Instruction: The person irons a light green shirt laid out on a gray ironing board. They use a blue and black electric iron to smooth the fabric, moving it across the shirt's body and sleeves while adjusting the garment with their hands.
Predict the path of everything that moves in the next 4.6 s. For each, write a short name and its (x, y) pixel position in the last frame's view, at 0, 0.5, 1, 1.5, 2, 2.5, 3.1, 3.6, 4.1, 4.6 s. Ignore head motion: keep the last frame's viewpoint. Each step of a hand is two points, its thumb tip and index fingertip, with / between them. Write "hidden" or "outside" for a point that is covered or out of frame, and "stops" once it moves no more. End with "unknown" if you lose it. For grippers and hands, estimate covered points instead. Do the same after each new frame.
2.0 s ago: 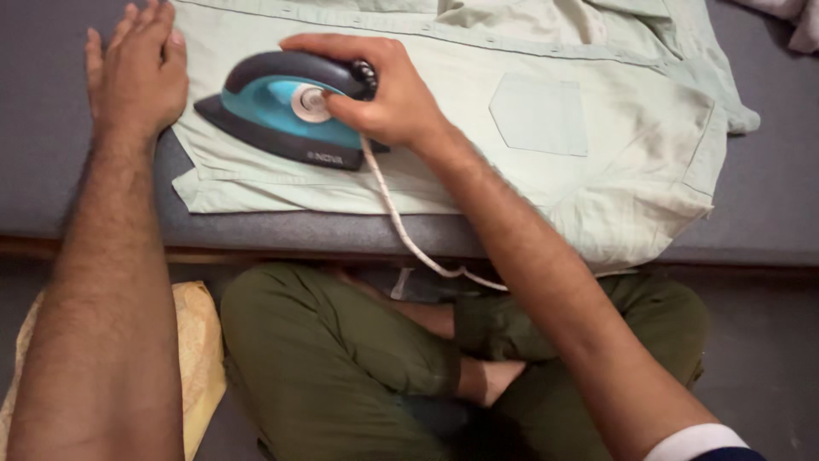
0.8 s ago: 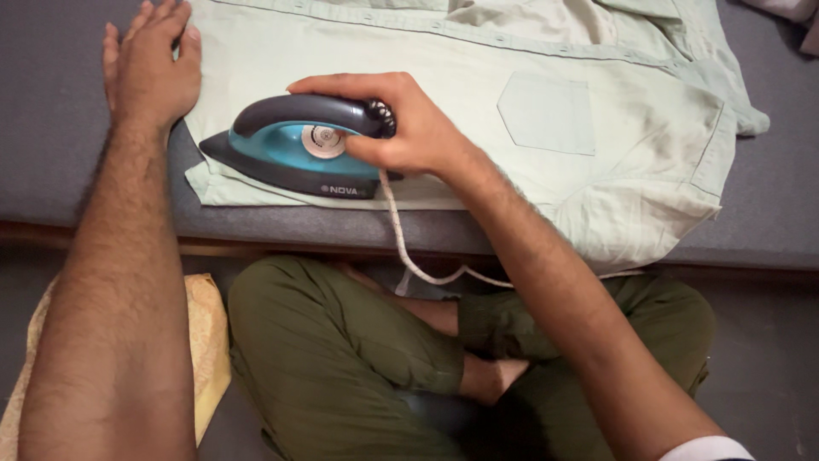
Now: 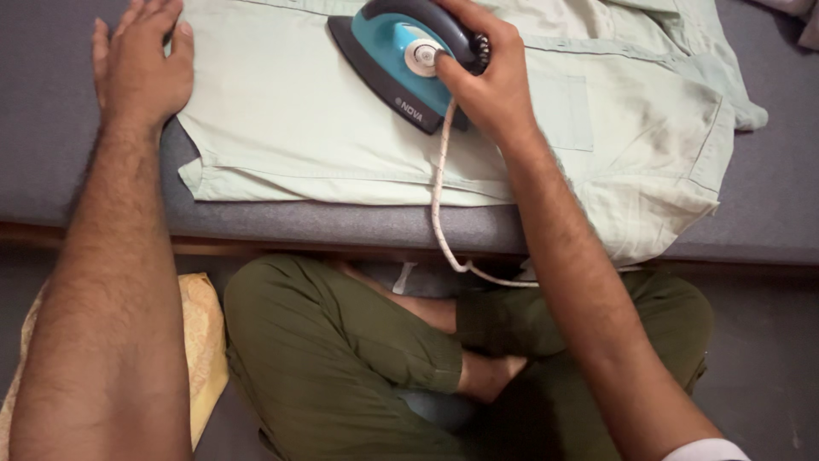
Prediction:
blue and black electric iron: (409, 60) (366, 138) (402, 127) (602, 115) (627, 127) (471, 157) (645, 125) (703, 125) (726, 154) (698, 108)
left hand: (185, 26)/(180, 1) (183, 24)/outside (280, 36)/(264, 6) (278, 41)/(260, 8) stops
right hand: (442, 59)/outside (418, 144)/(375, 79) (443, 136)/(424, 69) (632, 128)/(657, 69) (652, 130)/(685, 73) (492, 180)/(495, 118) (672, 127)/(704, 71) (730, 131)/(770, 72) (755, 166)/(796, 113) (727, 120)/(758, 63)

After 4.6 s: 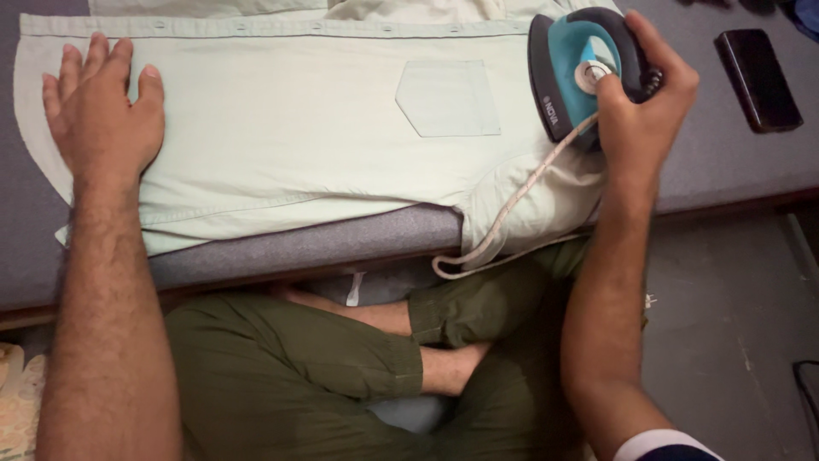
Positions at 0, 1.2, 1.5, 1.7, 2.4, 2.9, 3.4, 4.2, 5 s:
blue and black electric iron: (587, 77) (558, 116) (618, 105) (604, 110) (507, 131) (397, 160) (506, 115) (498, 64) (498, 64)
left hand: (149, 76)/(123, 44) (155, 73)/(127, 39) (150, 78)/(121, 43) (154, 79)/(124, 45) (153, 79)/(122, 44) (153, 78)/(123, 44) (181, 104)/(169, 94) (334, 192)/(324, 183) (317, 203)/(326, 198)
right hand: (615, 85)/(631, 26) (590, 124)/(595, 62) (651, 117)/(673, 47) (638, 124)/(659, 61) (537, 139)/(545, 72) (433, 173)/(418, 103) (537, 120)/(538, 56) (451, 149)/(482, 134) (430, 195)/(437, 185)

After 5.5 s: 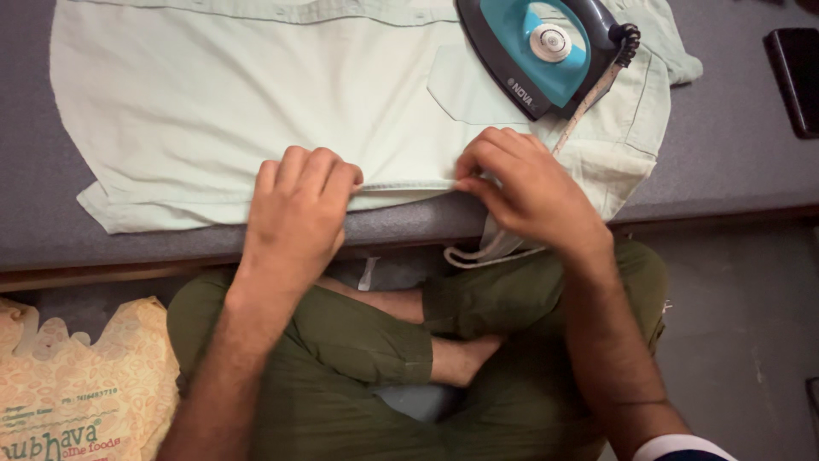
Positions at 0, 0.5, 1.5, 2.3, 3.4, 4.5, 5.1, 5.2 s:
blue and black electric iron: (543, 44) (543, 44) (481, 87) (476, 117) (414, 79) (427, 80) stops
left hand: (342, 186)/(352, 179) (229, 156)/(212, 146) (105, 21)/(81, 4) (201, 53)/outside (366, 212)/(368, 189) outside outside outside
right hand: (462, 187)/(466, 176) (531, 132)/(553, 99) (536, 91)/(554, 46) (511, 127)/(524, 71) (457, 81)/(445, 12) outside outside outside

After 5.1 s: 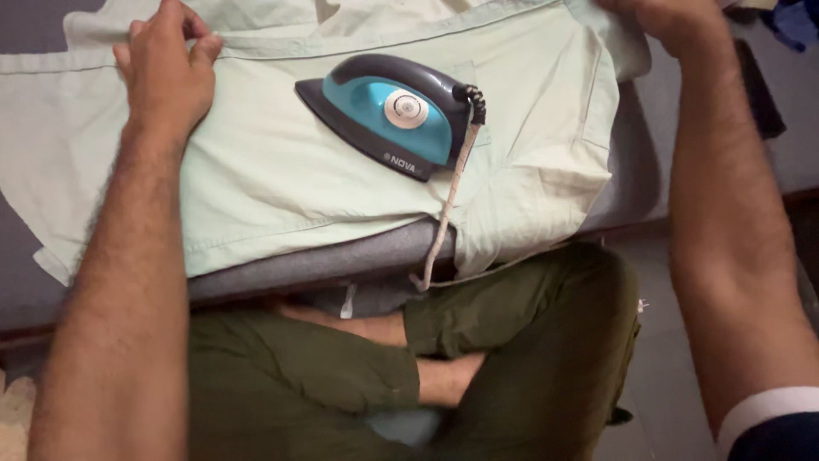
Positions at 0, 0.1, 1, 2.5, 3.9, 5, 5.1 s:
blue and black electric iron: (390, 111) (390, 111) (399, 114) (375, 145) (355, 151) (359, 144) (359, 144)
left hand: (217, 46)/(203, 39) (217, 45)/(205, 39) (329, 203)/(240, 150) (274, 149)/(247, 116) (274, 151)/(248, 114) (455, 182)/(340, 114) (455, 155)/(368, 95)
right hand: (593, 0)/outside (589, 2)/outside (438, 123)/(458, 70) (395, 161)/(401, 101) (390, 169)/(381, 103) (475, 118)/(464, 73) (468, 102)/(471, 73)

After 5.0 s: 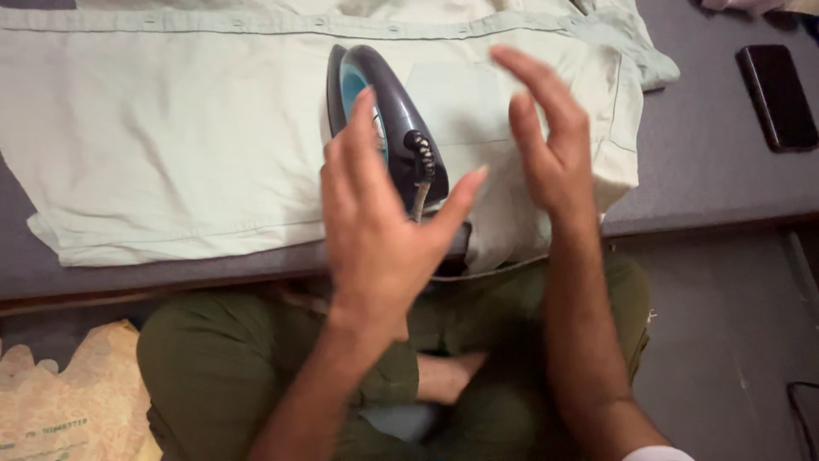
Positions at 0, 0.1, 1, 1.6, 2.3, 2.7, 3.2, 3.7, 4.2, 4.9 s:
blue and black electric iron: (381, 128) (381, 128) (177, 134) (195, 140) (118, 159) (55, 133) (190, 145) (200, 143) stops
left hand: (481, 176)/(366, 93) (481, 147)/(396, 76) (161, 156)/(105, 104) (185, 147)/(137, 94) (97, 175)/(36, 131) (32, 151)/outside (209, 139)/(125, 85) (75, 196)/(38, 206) (88, 157)/(65, 137) (200, 81)/(201, 75)
right hand: (505, 109)/(496, 60) (496, 93)/(501, 63) (477, 118)/(485, 82) (477, 119)/(487, 83) stops

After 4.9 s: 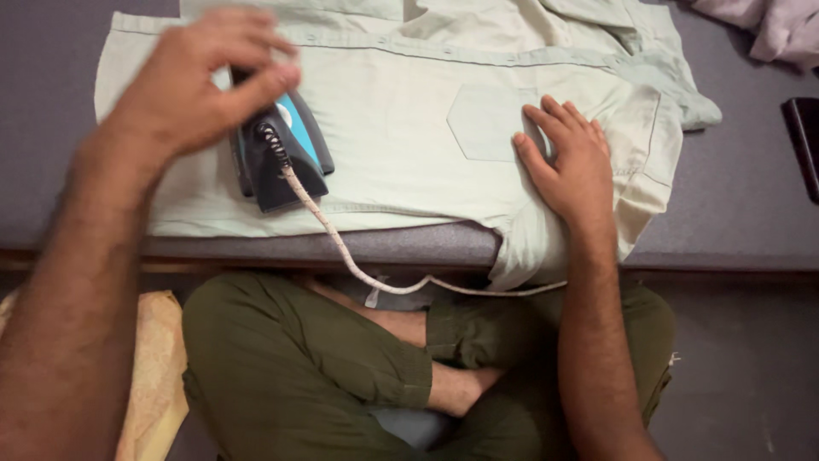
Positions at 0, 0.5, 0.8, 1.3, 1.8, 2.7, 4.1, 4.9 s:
blue and black electric iron: (278, 131) (220, 114) (213, 127) (200, 152) (195, 137) (249, 190) (328, 149) (379, 176)
left hand: (290, 72)/(288, 68) (192, 49)/(188, 87) unknown

